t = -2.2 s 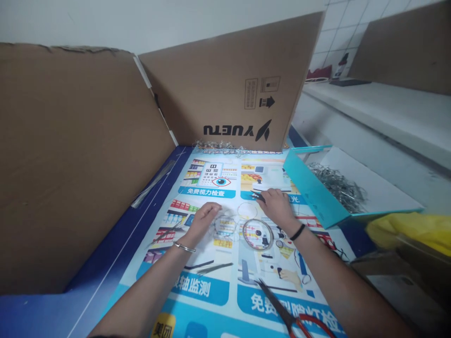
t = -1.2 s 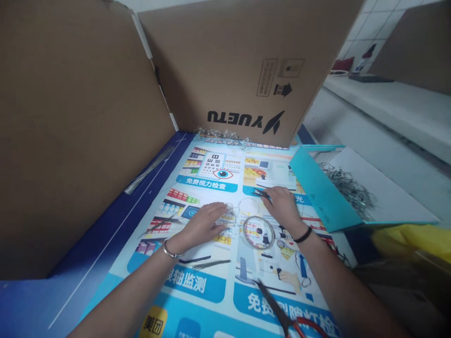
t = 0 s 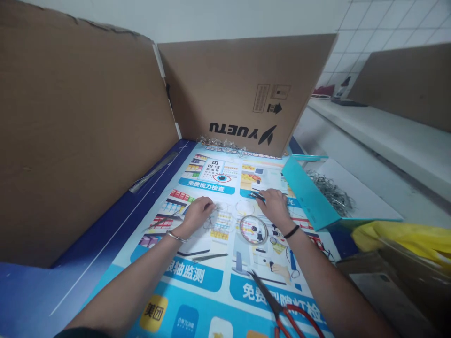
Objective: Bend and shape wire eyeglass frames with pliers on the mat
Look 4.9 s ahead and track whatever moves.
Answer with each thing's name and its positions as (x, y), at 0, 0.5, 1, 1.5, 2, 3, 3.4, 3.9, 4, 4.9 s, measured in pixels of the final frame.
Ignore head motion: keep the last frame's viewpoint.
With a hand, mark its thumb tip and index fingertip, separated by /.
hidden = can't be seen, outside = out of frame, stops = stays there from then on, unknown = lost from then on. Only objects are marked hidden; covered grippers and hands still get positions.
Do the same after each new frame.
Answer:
bent silver wire frame: (219, 218) (221, 215) (219, 215) (218, 214) (219, 215) (219, 217) (220, 218) (220, 217) (221, 217) (227, 213)
right hand: (259, 199)/(260, 194) (242, 205)/(236, 205) (230, 216)/(227, 212) (234, 209)/(227, 202) (232, 206)/(228, 203) (214, 203)/(215, 207) (217, 201)/(218, 206) (218, 202)/(219, 206) (218, 203)/(218, 206) (245, 198)/(245, 203)

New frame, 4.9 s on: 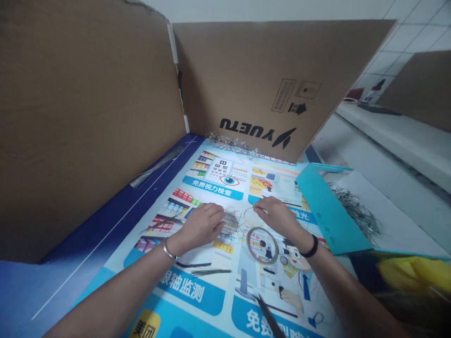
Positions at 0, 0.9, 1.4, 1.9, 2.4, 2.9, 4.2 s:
left hand: (221, 223)/(227, 219) (226, 232)/(232, 215) (229, 235)/(233, 214) (227, 234)/(231, 214) (226, 231)/(231, 214) (225, 232)/(233, 213) (217, 214)/(226, 212)
right hand: (255, 207)/(254, 213) (243, 214)/(242, 219) (243, 212)/(236, 215) (242, 212)/(232, 214) (238, 211)/(232, 213) unknown

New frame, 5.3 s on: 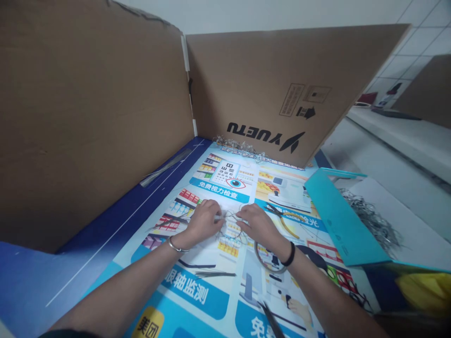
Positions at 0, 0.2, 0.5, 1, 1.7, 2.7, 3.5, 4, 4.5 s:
bent silver wire frame: (230, 228) (230, 228) (230, 228) (230, 228) (230, 228) (238, 224) (233, 218) stops
left hand: (222, 220)/(220, 217) (222, 220)/(220, 217) (220, 219)/(220, 216) (221, 220)/(221, 216) (221, 219)/(221, 216) (236, 242)/(240, 217) (223, 210)/(225, 196) (223, 211)/(225, 200) (236, 234)/(231, 208)
right hand: (238, 222)/(236, 218) (239, 222)/(236, 217) (240, 222)/(235, 216) (239, 221)/(234, 216) (239, 222)/(235, 213) (255, 216)/(255, 222) (254, 211)/(254, 215) stops

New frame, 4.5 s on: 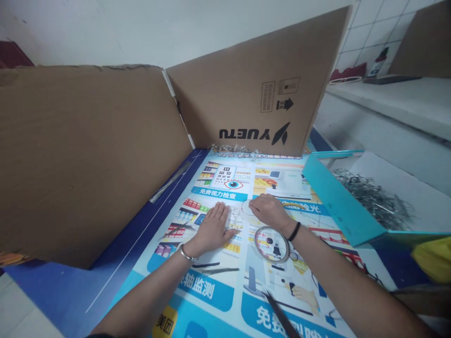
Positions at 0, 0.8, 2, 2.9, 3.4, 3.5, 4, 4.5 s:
bent silver wire frame: (231, 218) (228, 218) (231, 208) (221, 208) stops
small bunch of thin wires: hidden hidden hidden hidden (187, 227) (187, 227) (184, 226) (178, 210)
left hand: (236, 232)/(230, 208) (215, 212)/(216, 197) (229, 219)/(232, 205) unknown

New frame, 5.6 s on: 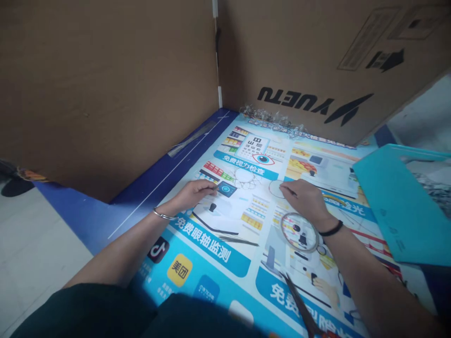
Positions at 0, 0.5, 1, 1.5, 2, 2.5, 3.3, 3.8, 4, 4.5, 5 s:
bundle of short dark wires: (239, 240) (239, 240) (239, 240) (227, 235) (238, 229) hidden hidden (244, 217) (245, 216) (247, 215) (249, 214)
right hand: (284, 188)/(281, 189) (259, 216)/(257, 215) (248, 242)/(244, 247) (240, 243)/(236, 242) (251, 233)/(244, 234) (242, 237)/(240, 242) (234, 238)/(234, 242) (252, 223)/(245, 225) (249, 235)/(247, 239) (241, 235)/(241, 240) (256, 220)/(247, 221)

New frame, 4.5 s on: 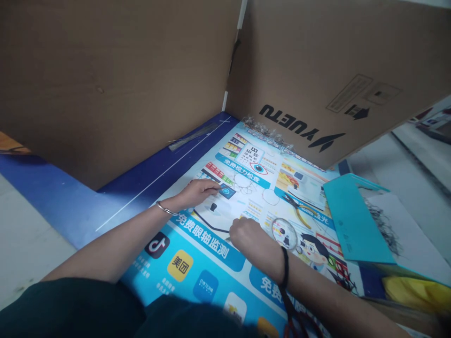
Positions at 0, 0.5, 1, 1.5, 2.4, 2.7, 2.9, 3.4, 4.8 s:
bundle of short dark wires: (245, 217) (247, 216) (252, 217) (254, 215) (257, 205) (252, 211) hidden hidden (252, 212)
small bunch of thin wires: (220, 188) (220, 186) (220, 186) (221, 185) (224, 184) (223, 186) (223, 187) (232, 197) (247, 205)
left hand: (216, 191)/(222, 190) (216, 190)/(222, 190) (217, 190)/(222, 190) (216, 189)/(219, 194) (226, 192)/(227, 192) (225, 192)/(228, 192) (227, 190)/(229, 196) (234, 200)/(235, 207) (250, 211)/(254, 210)
right hand: (239, 235)/(238, 239) (255, 222)/(246, 223) (251, 219)/(246, 220) (250, 216)/(248, 219) (255, 208)/(249, 208) (247, 211)/(244, 212) (254, 210)/(247, 217) (246, 212)/(245, 217) (252, 216)/(245, 216)

